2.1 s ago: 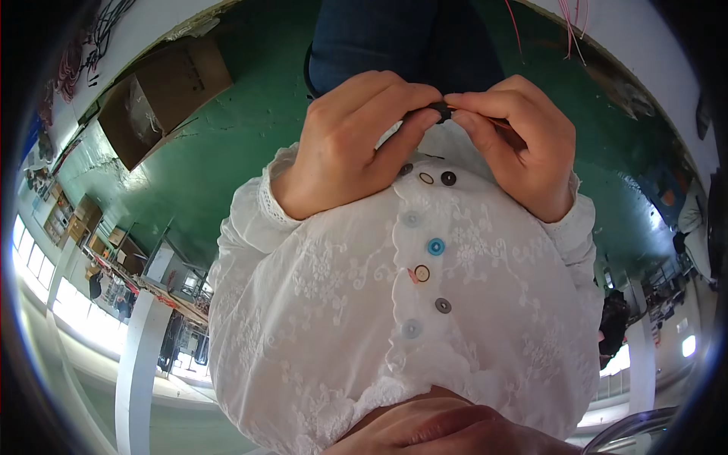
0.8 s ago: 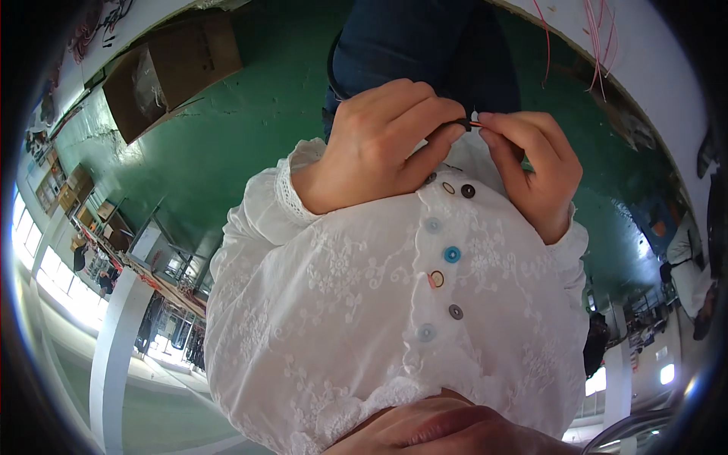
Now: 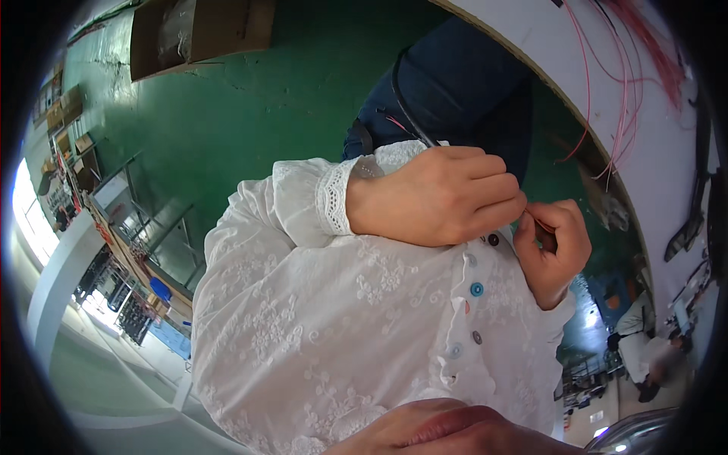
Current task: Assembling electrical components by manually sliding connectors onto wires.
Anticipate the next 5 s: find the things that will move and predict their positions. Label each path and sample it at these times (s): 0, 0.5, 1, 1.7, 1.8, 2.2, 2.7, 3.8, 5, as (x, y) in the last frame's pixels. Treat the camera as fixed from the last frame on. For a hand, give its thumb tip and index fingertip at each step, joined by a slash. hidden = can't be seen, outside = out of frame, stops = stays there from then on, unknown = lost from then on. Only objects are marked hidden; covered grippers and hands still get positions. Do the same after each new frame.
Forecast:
long black sleeve tube: (402, 100) (367, 104) (373, 94) (384, 83) (385, 84) (379, 87) (389, 89) (385, 97) (394, 101)
bundle of orange and pink wires: (544, 225) (513, 180) (519, 173) (486, 143) (483, 144) (505, 162) (495, 152) (502, 170) (499, 173)
left hand: (484, 214)/(509, 201) (463, 184)/(480, 166) (459, 182)/(474, 164) (465, 143)/(471, 138) (464, 146)/(470, 141) (465, 151)/(475, 139) (464, 146)/(473, 138) (459, 178)/(481, 159) (457, 175)/(478, 160)
right hand: (519, 214)/(527, 204) (509, 179)/(511, 165) (503, 169)/(504, 158) (493, 152)/(493, 136) (496, 153)/(493, 140) (493, 159)/(494, 146) (498, 159)/(496, 146) (504, 174)/(505, 168) (495, 176)/(492, 173)

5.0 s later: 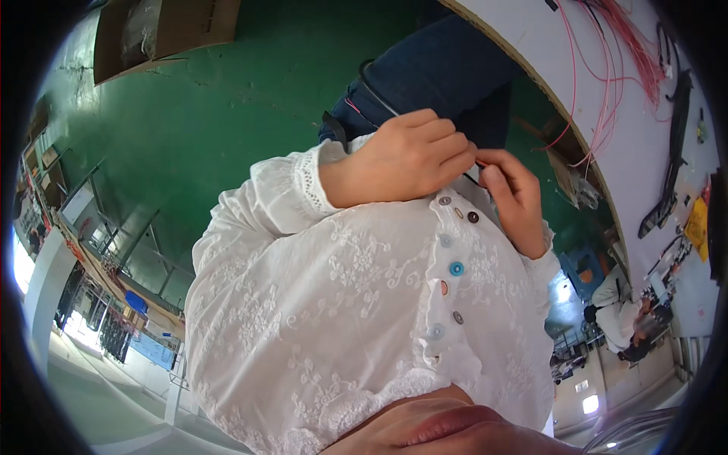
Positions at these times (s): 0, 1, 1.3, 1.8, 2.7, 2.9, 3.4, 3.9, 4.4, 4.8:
long black sleeve tube: (375, 94) (419, 153) (447, 170) (372, 93) (388, 94) (382, 95) stops
bundle of orange and pink wires: (481, 164) (543, 199) (571, 246) (542, 219) (474, 167) (472, 166) (469, 164) (469, 162) (464, 165) (461, 167)
left hand: (441, 167)/(462, 153) (350, 56)/(370, 40) (360, 79)/(387, 63) (457, 154)/(473, 140) (454, 169)/(466, 158) (454, 165)/(464, 156) (449, 166)/(456, 157) (454, 166)/(462, 158) (450, 167)/(454, 158) (446, 168)/(449, 158)
right hand: (478, 167)/(474, 164) (529, 196)/(529, 192) (557, 236)/(560, 230) (487, 158)/(485, 153) (481, 172)/(481, 167) (476, 169)/(479, 164) (476, 171)/(475, 166) (474, 166)/(475, 166) (467, 170)/(477, 161) (468, 172)/(474, 166)

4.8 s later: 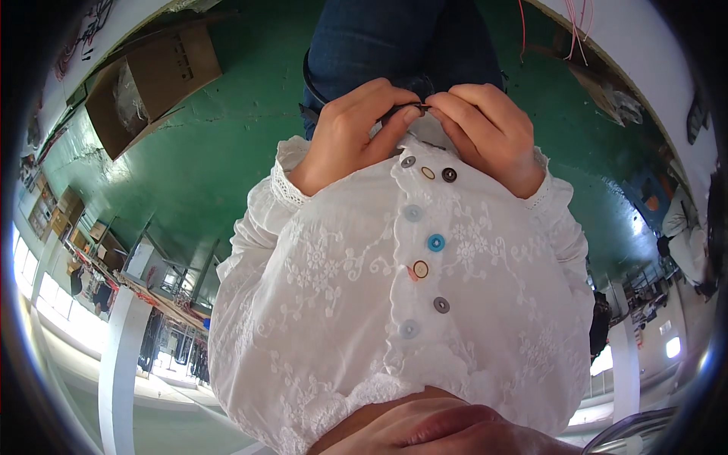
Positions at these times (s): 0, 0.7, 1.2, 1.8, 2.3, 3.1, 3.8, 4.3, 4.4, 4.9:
long black sleeve tube: (307, 77) (300, 88) (302, 89) (303, 85) (306, 88) (307, 92) (303, 93) stops
bundle of orange and pink wires: (425, 106) (422, 114) (416, 113) (425, 117) (439, 125) (444, 124) (438, 121) (438, 128) (437, 128) (427, 115)
left hand: (412, 113)/(413, 102) (410, 120)/(405, 116) (411, 122)/(401, 119) (412, 123)/(408, 121) (416, 126)/(409, 122) (411, 128)/(411, 118) (401, 128)/(408, 113) (402, 136)/(413, 120) (403, 136)/(411, 120) (406, 126)/(406, 108)
right hand: (441, 109)/(435, 98) (435, 122)/(432, 113) (430, 129)/(427, 120) (436, 119)/(435, 113) (430, 125)/(436, 121) (429, 118)/(434, 116) (434, 122)/(435, 116) (430, 133)/(430, 125) (430, 130)/(430, 123) (437, 120)/(433, 112)

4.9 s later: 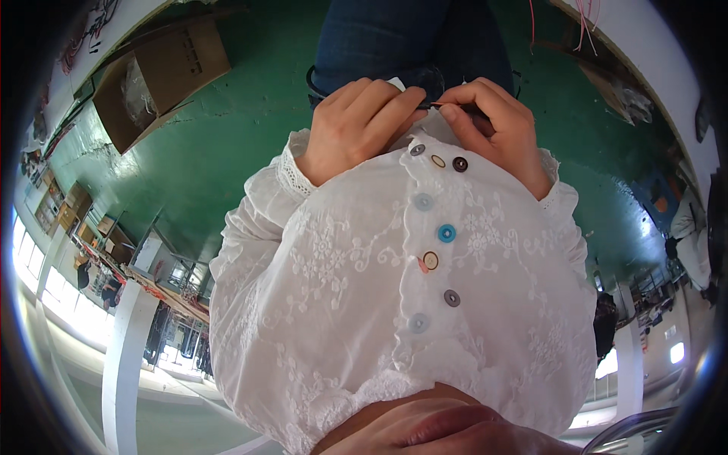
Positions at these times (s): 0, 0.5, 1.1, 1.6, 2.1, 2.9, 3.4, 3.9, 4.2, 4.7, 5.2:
long black sleeve tube: (311, 84) (313, 84) (318, 83) (318, 88) (310, 85) (313, 84) (309, 86) (371, 107) (376, 106) (422, 74) (401, 65)
left hand: (417, 115)/(417, 97) (419, 124)/(425, 105) (423, 119)/(429, 108) (413, 107)/(413, 97) (403, 105)/(410, 88) (409, 113)/(419, 98) (414, 129)/(437, 102) (293, 60)/(284, 51) (291, 32)/(303, 17) (182, 85)/(198, 27) (297, 2)/outside
right hand: (448, 109)/(444, 101) (445, 114)/(441, 106) (438, 118)/(440, 120) (443, 107)/(435, 97) (427, 106)/(428, 96) (430, 117)/(434, 108) (446, 116)/(445, 111) (489, 133)/(483, 121) (526, 123)/(524, 111) (537, 94)/(540, 86) (533, 108)/(537, 100)

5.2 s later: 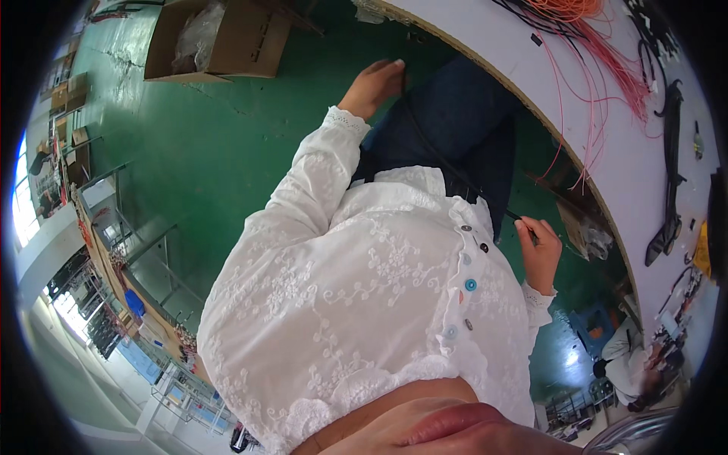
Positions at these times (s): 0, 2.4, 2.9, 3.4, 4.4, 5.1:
long black sleeve tube: (438, 156) hidden (445, 135) (428, 111) (296, 64) (235, 47)
bundle of orange and pink wires: hidden (519, 124) (493, 143) (486, 140) (415, 106) (305, 43)
left hand: (392, 63)/(392, 57) (362, 99)/(369, 93) (467, 90)/(484, 95) (440, 67)/(454, 67) (260, 10)/(271, 3) (150, 11)/(162, 2)
right hand: (519, 224)/(524, 219) (559, 214)/(547, 210) (524, 239)/(518, 240) (529, 248)/(522, 249) (510, 199)/(500, 194) (500, 166)/(484, 149)

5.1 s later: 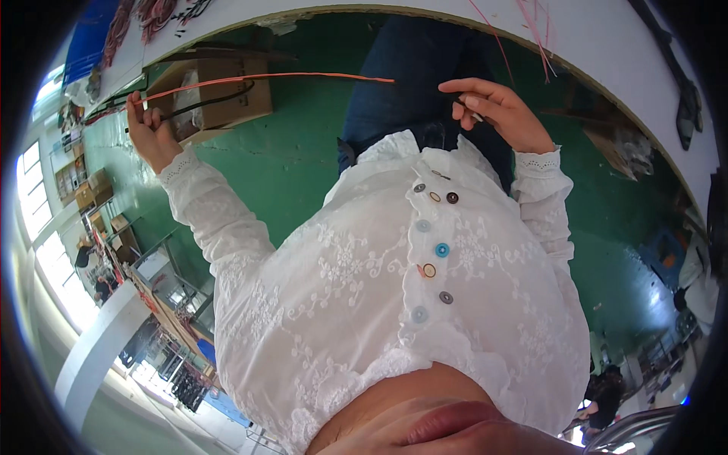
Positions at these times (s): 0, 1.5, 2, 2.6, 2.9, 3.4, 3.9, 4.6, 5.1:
long black sleeve tube: (207, 102) (260, 111) (210, 120) (225, 127) (263, 96) (439, 50) (479, 59) (529, 88) (517, 100)
bundle of orange and pink wires: (262, 75) (244, 73) (185, 97) (200, 91) (254, 61) (358, 48) (378, 54) (413, 65) (410, 71)
left hand: (126, 105)/(133, 94) (170, 82)/(179, 68) (131, 112)/(137, 101) (156, 107)/(164, 88) (209, 71)/(226, 54) (355, 65)/(360, 54) (383, 63)/(388, 48) (390, 67)/(398, 52) (387, 76)/(393, 59)
right hand: (465, 98)/(444, 90) (447, 96)/(438, 93) (437, 106)/(430, 109) (314, 94)/(291, 79) (280, 110)/(277, 91) (375, 55)/(363, 36) (410, 44)/(416, 37) (496, 97)/(480, 64) (464, 92)/(449, 70)

